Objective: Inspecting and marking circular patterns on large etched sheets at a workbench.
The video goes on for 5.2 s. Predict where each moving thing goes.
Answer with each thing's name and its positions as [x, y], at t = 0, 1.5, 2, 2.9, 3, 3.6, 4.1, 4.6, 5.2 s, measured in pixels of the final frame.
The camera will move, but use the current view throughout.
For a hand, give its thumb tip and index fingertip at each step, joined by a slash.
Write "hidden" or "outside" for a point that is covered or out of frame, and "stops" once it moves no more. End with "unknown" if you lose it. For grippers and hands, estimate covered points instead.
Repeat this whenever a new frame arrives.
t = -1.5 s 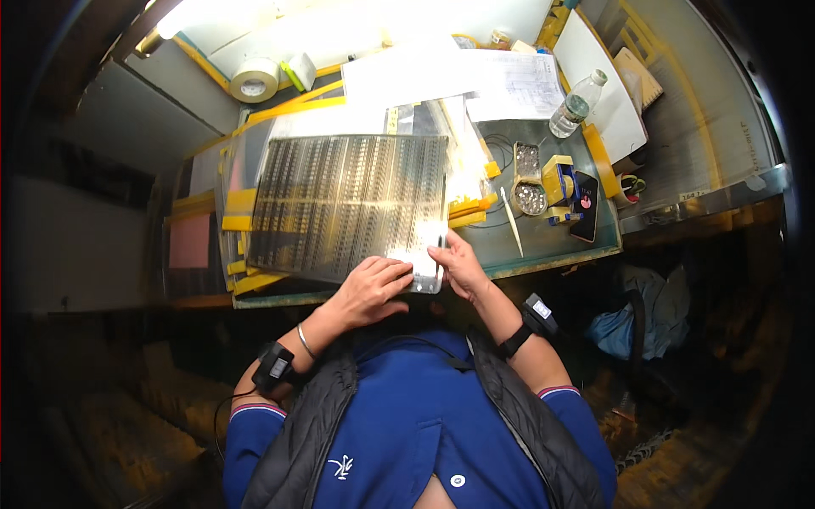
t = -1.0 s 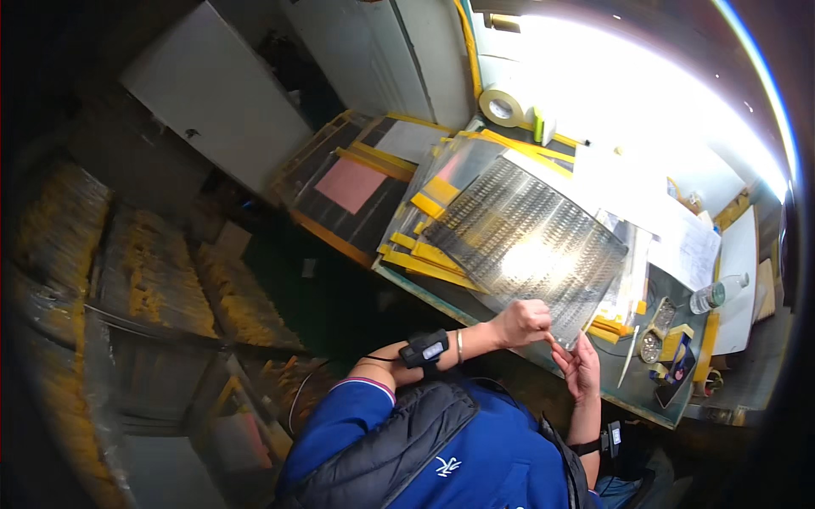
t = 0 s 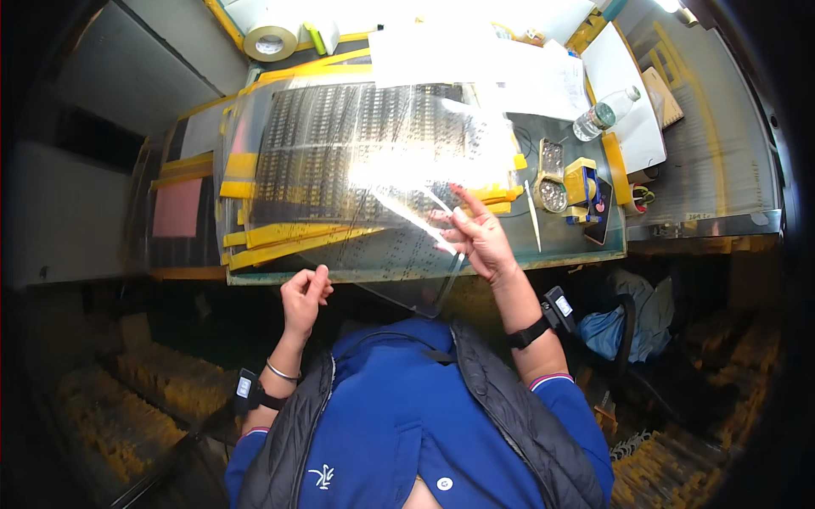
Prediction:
transparent patterned film sheet: [369, 185] [356, 190] [350, 187] [319, 195] [309, 200] [292, 199] [310, 191] [355, 187] [364, 178]
left hand: [324, 270]/[327, 283] [348, 303]/[358, 299] [341, 292]/[352, 298] [187, 280]/[187, 262] [174, 287]/[173, 271] [161, 307]/[161, 288] [156, 312]/[154, 292] [238, 300]/[237, 275] [249, 278]/[253, 259]
right hand: [459, 212]/[452, 188] [475, 210]/[468, 174] [485, 211]/[477, 175] [494, 216]/[484, 181] [494, 215]/[482, 181] [495, 214]/[485, 179] [491, 216]/[475, 182] [501, 217]/[482, 186] [514, 211]/[494, 176]

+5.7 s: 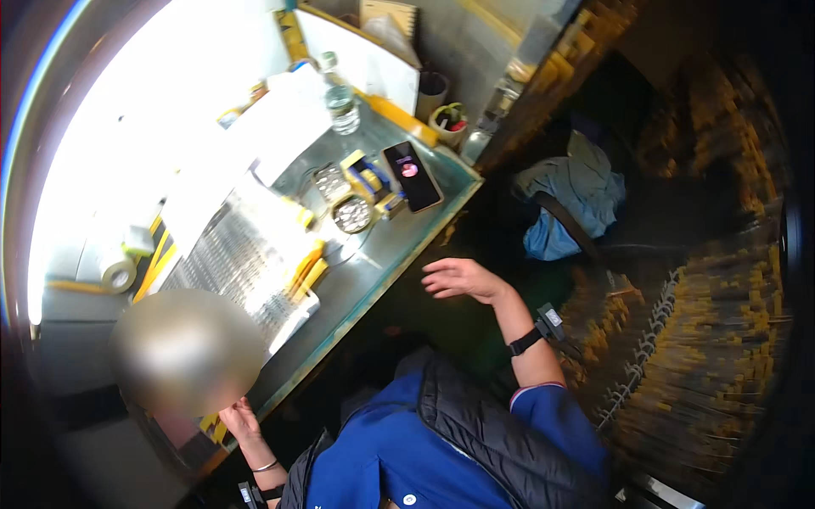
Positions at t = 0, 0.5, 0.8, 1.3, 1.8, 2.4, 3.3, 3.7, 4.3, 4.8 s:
transparent patterned film sheet: [229, 286] [226, 284] [229, 290] [234, 298] [222, 315] [223, 308] [227, 300] [227, 295] [232, 309] [239, 317]
black office chair with blue cloth: [630, 210] [608, 198] [602, 203] [598, 290] [543, 393] [546, 390] [556, 398] [556, 398] hidden hidden
cream-handled craft knife: [355, 241] [355, 241] [355, 241] [355, 241] [355, 241] [355, 241] [355, 241] [351, 240] [356, 257] [360, 272]
left hand: [220, 390]/[217, 381] [228, 377]/[233, 372] [226, 374]/[229, 372] [211, 380]/[213, 371] [219, 383]/[224, 375] [244, 368]/[255, 364] [245, 362]/[257, 362] [238, 371]/[249, 368] [241, 393]/[247, 393] [253, 394]/[252, 391]
right hand: [438, 279]/[427, 271] [568, 239]/[579, 218] [575, 241]/[579, 227] [531, 347]/[541, 331] [446, 432]/[459, 418] [446, 440]/[458, 428] [458, 399]/[463, 394] [366, 263]/[363, 259] [367, 245]/[359, 236] [356, 266]/[341, 256]

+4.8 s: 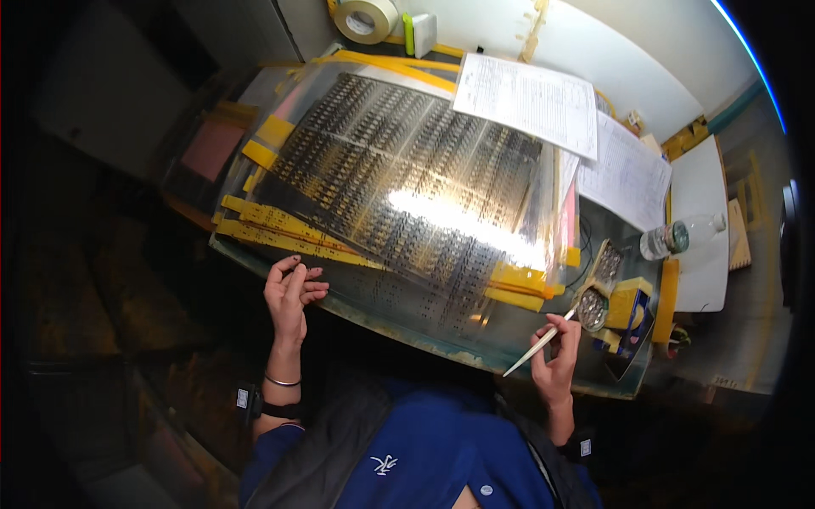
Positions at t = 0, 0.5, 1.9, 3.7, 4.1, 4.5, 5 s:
transparent patterned film sheet: [395, 204] [387, 242] [392, 256] hidden hidden hidden hidden
cream-handled craft knife: [537, 345] [519, 366] [497, 349] [476, 353] stops
left hand: [300, 265]/[300, 259] [293, 296]/[291, 283] [395, 344]/[402, 316] unknown
right hand: [542, 337]/[549, 317] [500, 340]/[505, 338] [455, 332]/[457, 326] [439, 337]/[440, 334] stops

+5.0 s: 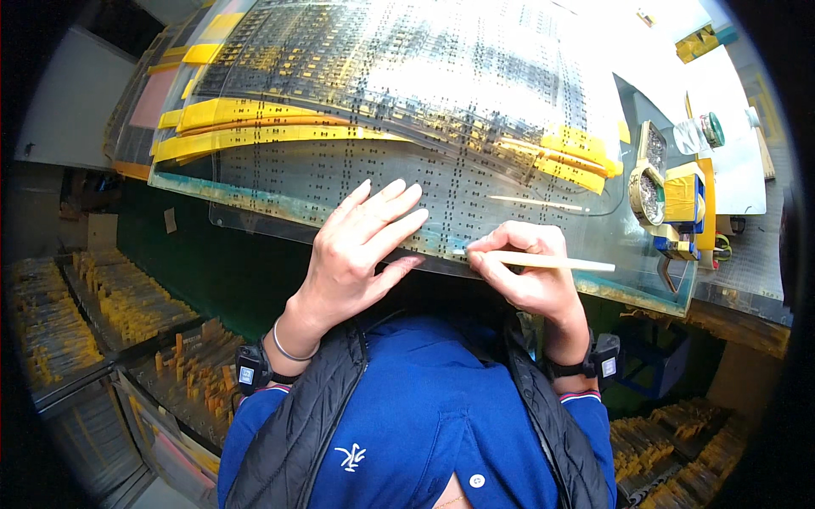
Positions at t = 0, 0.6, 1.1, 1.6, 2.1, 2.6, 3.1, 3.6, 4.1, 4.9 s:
transparent patterned film sheet: hidden [384, 126] [386, 127] [393, 122] [447, 129] [454, 137] [427, 138] [414, 145] [405, 134] [402, 132]
cream-handled craft knife: [537, 260] [538, 254] [567, 250] [571, 260] [642, 302] [610, 286] [598, 285] [615, 290] [569, 274] [563, 273]
right hand: [477, 250]/[477, 243] [482, 245]/[481, 241] [497, 226]/[487, 216] [538, 221]/[511, 182] [639, 254]/[621, 249] [597, 241]/[598, 229] [574, 247]/[586, 231] [626, 273]/[585, 205] [515, 259]/[511, 253] [512, 253]/[513, 254]

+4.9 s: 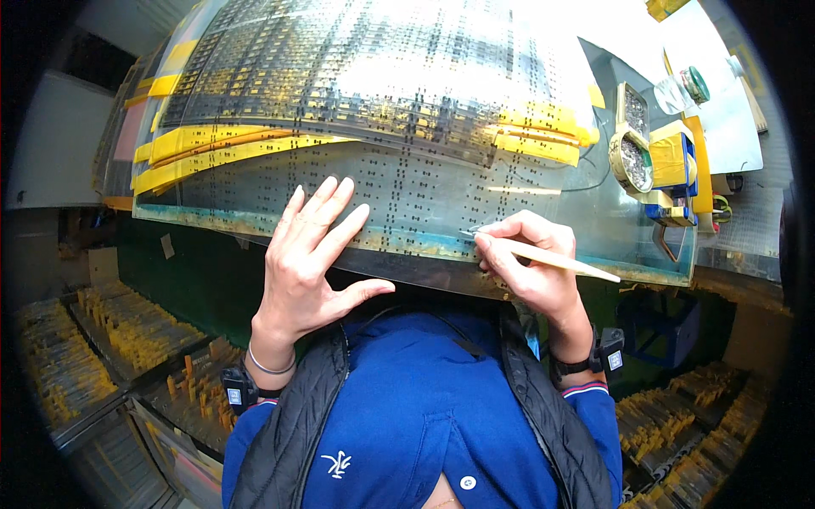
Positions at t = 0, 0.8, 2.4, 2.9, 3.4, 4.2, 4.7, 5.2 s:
cream-handled craft knife: [542, 256] [543, 240] [521, 229] [520, 229] [518, 234] [522, 226] stops
right hand: [484, 241]/[487, 241] [482, 231]/[484, 230] [462, 216]/[461, 211] stops

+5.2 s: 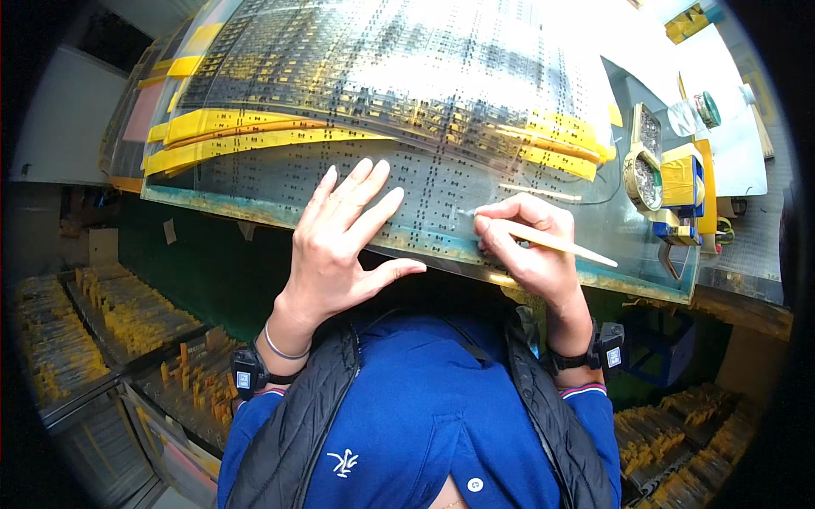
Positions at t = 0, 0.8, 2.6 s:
cream-handled craft knife: [541, 238] [588, 245] [539, 239]
left hand: [415, 263]/[397, 195] [393, 216]/[404, 183] [408, 211]/[415, 174]
right hand: [482, 223]/[483, 220] [544, 173]/[529, 154] [482, 231]/[479, 227]

